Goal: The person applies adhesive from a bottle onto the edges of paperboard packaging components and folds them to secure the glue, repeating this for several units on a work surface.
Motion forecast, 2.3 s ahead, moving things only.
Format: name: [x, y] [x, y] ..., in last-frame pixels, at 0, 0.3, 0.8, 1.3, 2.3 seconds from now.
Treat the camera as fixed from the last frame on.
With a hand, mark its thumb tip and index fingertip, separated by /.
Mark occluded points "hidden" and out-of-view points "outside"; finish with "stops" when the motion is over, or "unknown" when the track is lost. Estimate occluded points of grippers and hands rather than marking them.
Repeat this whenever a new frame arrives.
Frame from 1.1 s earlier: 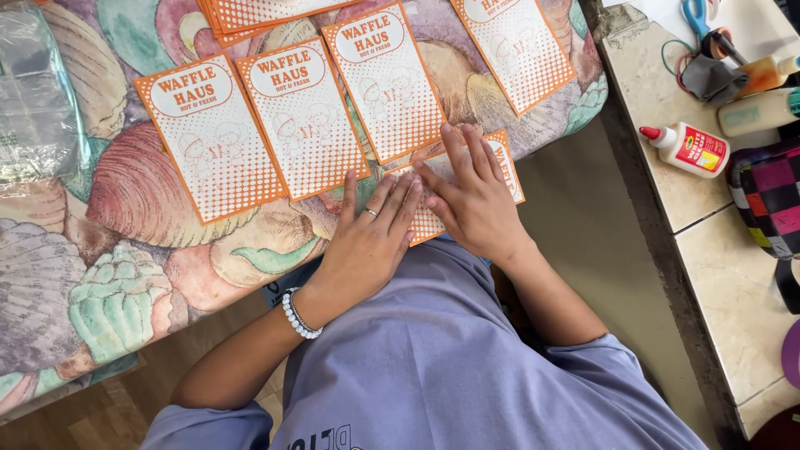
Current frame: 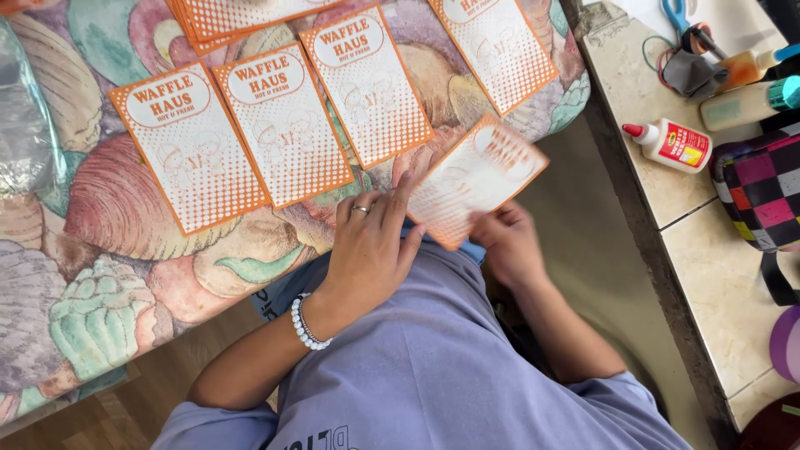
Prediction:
orange and white Waffle Haus paper sleeve: [476, 181] [525, 71] [500, 39] stops
orange and white Waffle Haus paper sleeve: [368, 85] [368, 85] [368, 85] [378, 102] [418, 100]
left hand: [421, 223]/[410, 172] [391, 172]/[390, 132] [386, 148]/[388, 158] [426, 137]/[407, 103] [381, 153]/[380, 141]
right hand: [469, 217]/[473, 199] [570, 87]/[562, 47] [550, 54]/[559, 19] [433, 144]/[433, 116] [468, 114]/[492, 88]

